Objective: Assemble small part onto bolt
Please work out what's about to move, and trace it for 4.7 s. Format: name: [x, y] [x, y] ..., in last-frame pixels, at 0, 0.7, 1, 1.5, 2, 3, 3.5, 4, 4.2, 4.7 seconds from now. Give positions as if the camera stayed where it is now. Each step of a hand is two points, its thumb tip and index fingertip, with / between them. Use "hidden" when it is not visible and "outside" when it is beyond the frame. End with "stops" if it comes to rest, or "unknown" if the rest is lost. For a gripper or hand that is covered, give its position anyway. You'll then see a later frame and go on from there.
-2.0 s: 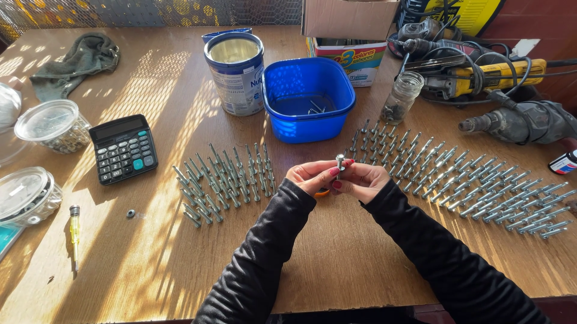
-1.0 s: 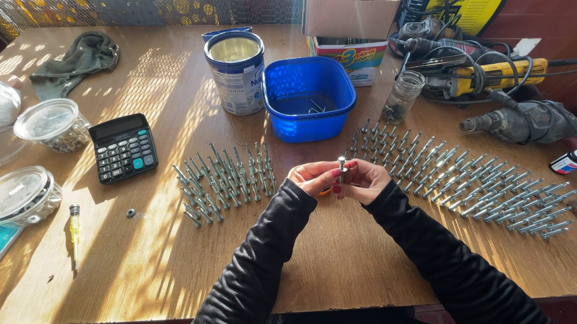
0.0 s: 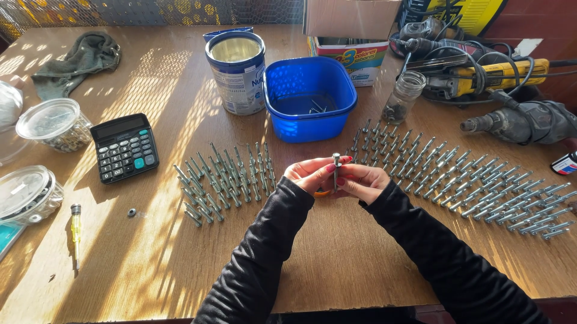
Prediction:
right hand: [334, 179]/[329, 170] [333, 188]/[335, 178] [333, 185]/[329, 176] [335, 183]/[329, 172] [334, 191]/[335, 174] [335, 183]/[332, 172] [328, 191]/[333, 178] [332, 184]/[332, 176] [328, 193]/[334, 178] [334, 184]/[331, 171]

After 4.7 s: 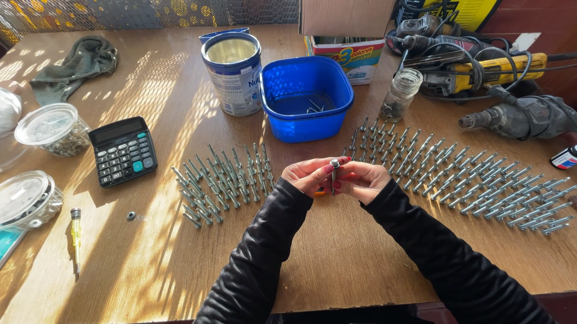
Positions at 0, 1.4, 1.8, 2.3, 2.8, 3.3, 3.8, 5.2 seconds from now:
steel hex-head bolt with washer: [334, 176] [338, 172] [340, 166] [336, 141] [304, 106] hidden hidden hidden
steel hex-head bolt: [215, 213] [215, 213] [215, 213] [215, 213] [215, 213] [215, 213] [216, 214] [351, 144]
left hand: [334, 166]/[340, 158] [323, 151]/[332, 145] [326, 174]/[327, 163] [319, 186]/[319, 179] [320, 188]/[320, 184] [326, 184]/[325, 180] [331, 184]/[322, 181] [329, 150]/[325, 146]
right hand: [332, 184]/[329, 171] [333, 185]/[335, 175] [335, 174]/[337, 168] [332, 152]/[332, 143] [304, 100]/[302, 96] [223, 176]/[221, 177] [211, 218]/[207, 215] [352, 144]/[345, 137]

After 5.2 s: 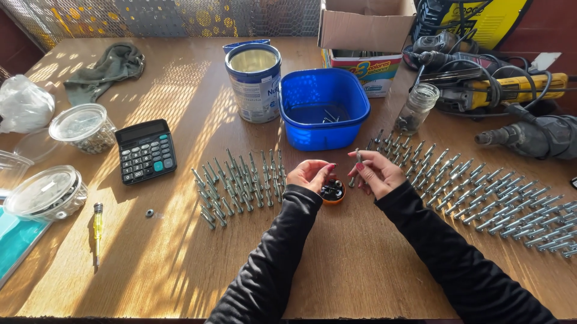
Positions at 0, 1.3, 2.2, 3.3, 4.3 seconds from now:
left hand: [336, 167]/[333, 162] [351, 174]/[341, 157] [343, 168]/[335, 156] [342, 168]/[334, 155] [346, 172]/[339, 159]
right hand: [360, 162]/[353, 155] [358, 163]/[362, 160] [371, 156]/[356, 167] [363, 163]/[363, 153] [367, 156]/[363, 167]

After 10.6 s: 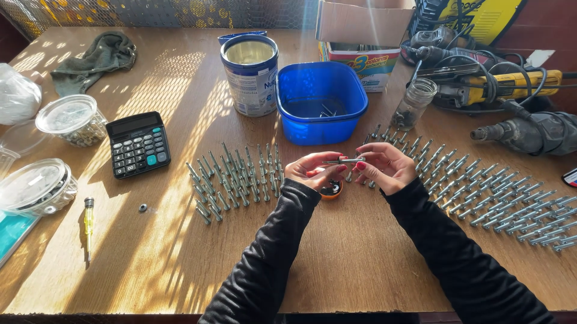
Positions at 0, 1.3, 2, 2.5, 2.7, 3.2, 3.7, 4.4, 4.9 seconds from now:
right hand: [358, 162]/[359, 149] [357, 164]/[359, 151] [356, 163]/[357, 153] [364, 155]/[361, 174] [357, 163]/[357, 155] [362, 157]/[360, 171] [359, 159]/[355, 171] stops

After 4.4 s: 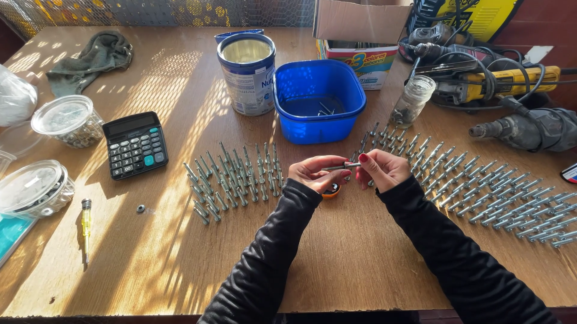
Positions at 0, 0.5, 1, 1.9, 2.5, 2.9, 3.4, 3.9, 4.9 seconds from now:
steel hex-head bolt: [343, 167] [339, 166] [340, 165] [339, 167] [340, 169] [339, 168] [359, 174] [346, 160] [343, 166]
small black sealing washer: [346, 166] [345, 166] [345, 165] [346, 167] [348, 169] [348, 168] [362, 173] [345, 161] [344, 165]
left hand: [353, 171]/[346, 157] [352, 170]/[345, 156] [350, 171]/[343, 157] [351, 173]/[345, 157] [351, 175]/[346, 160] [352, 174]/[347, 158] [358, 183]/[354, 168] [347, 168]/[347, 156] [344, 165]/[345, 156]
right hand: [361, 154]/[357, 169] [357, 160]/[354, 166] [354, 166]/[356, 159] [357, 160]/[354, 174] [357, 155]/[357, 179] [355, 160]/[353, 169] [365, 150]/[369, 188] [346, 174]/[334, 167] [342, 173]/[337, 168]

